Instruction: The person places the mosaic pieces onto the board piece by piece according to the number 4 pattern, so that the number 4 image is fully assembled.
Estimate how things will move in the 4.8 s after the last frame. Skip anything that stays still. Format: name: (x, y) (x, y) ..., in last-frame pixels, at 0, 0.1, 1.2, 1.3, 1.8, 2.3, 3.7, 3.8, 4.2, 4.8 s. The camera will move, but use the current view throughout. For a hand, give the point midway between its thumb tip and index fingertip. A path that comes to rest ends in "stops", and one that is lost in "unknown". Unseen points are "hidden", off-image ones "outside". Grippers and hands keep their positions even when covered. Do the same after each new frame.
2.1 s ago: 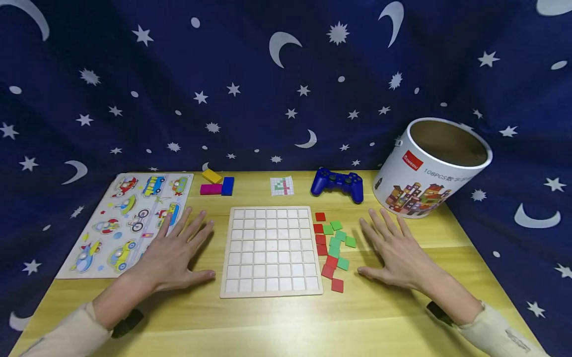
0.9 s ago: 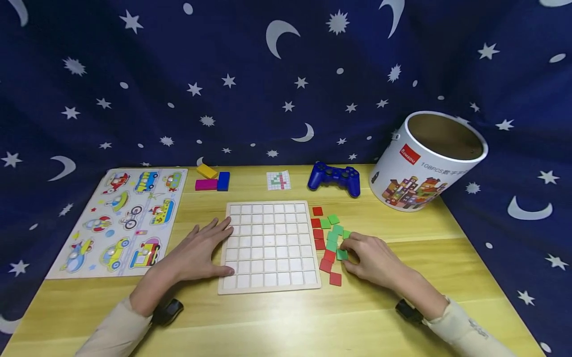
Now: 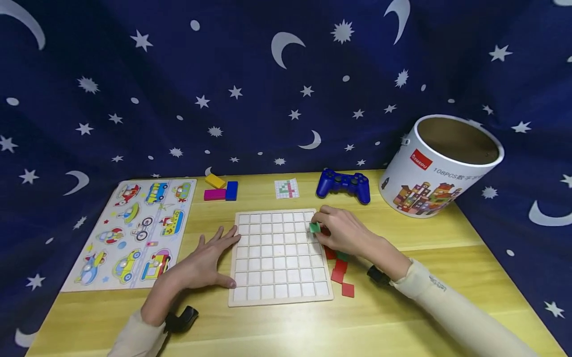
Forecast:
green square mosaic tile: (315, 228) (309, 223) (287, 217) stops
green square mosaic tile: (342, 256) (342, 256) (342, 256) (342, 256) (342, 256) (342, 256) (352, 260) (352, 260) (351, 264) (316, 234)
right hand: (320, 233) (317, 228) (294, 220) (292, 221) (324, 215) (359, 237) (358, 265) (359, 266) (357, 267) (321, 238)

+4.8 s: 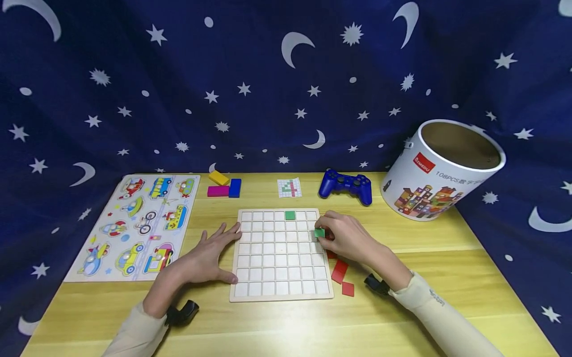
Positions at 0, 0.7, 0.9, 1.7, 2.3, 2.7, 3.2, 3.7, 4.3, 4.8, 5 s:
green square mosaic tile: (319, 233) (289, 226) (281, 226) stops
light green square mosaic tile: (345, 226) (345, 226) (345, 226) (345, 226) (345, 226) (345, 226) (329, 227) (305, 232) (275, 235) (267, 235) (268, 236)
right hand: (324, 237) (294, 229) (286, 228) (298, 220) (348, 226) (349, 229) (330, 230) (306, 237) (278, 240) (269, 242) (271, 244)

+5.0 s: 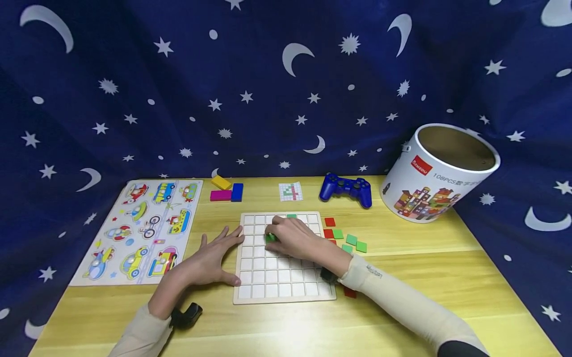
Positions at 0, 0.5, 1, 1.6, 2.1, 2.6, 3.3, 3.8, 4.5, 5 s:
light green square mosaic tile: (338, 233) (338, 233) (338, 233) (338, 233) (327, 236) (300, 241) (267, 249) (258, 250) stops
right hand: (273, 246) (312, 242) (339, 236) (343, 237) (330, 238) (301, 245) (270, 254) (262, 257) (265, 256) (301, 249)

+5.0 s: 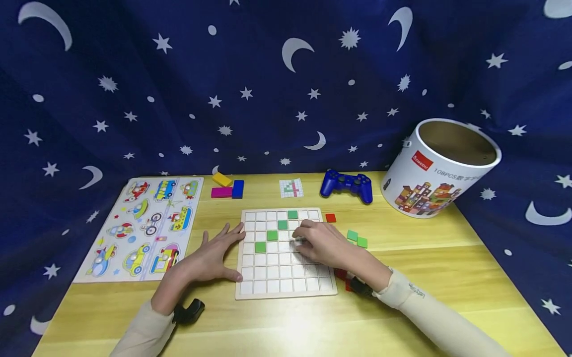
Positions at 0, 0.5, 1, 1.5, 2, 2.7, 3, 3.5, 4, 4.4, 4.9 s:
green square mosaic tile: (347, 246) (347, 246) (348, 246) (351, 249) (347, 243) (309, 246) (295, 251) (273, 258) (261, 259) stops
right hand: (301, 246) (344, 245) (352, 251) (355, 253) (353, 247) (312, 251) (298, 256) (277, 263) (265, 265) (262, 267) (287, 259)

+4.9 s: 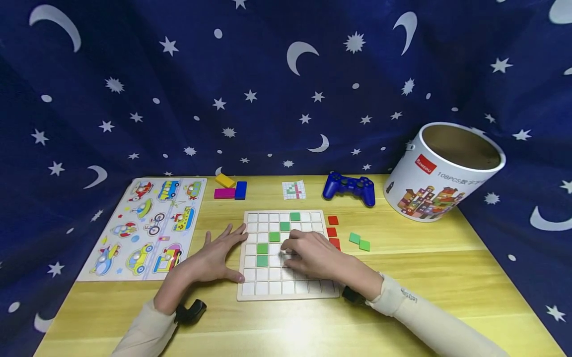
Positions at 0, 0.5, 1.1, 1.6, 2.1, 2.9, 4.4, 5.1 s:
light green square mosaic tile: (365, 245) (365, 245) (365, 245) (364, 245) (361, 244) (325, 248) (273, 260) (274, 261)
right hand: (289, 260) (327, 256) (363, 250) (373, 249) (370, 248) (331, 252) (280, 264) (280, 263)

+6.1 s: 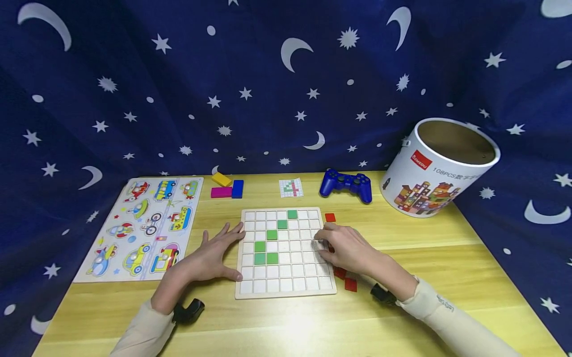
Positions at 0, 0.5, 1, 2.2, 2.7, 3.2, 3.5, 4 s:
green square mosaic tile: (352, 234) (352, 234) (350, 234) (296, 253) (283, 256) stops
right hand: (324, 249) (356, 238) (357, 237) (301, 256) (289, 262) (290, 260) (305, 246) (334, 221)

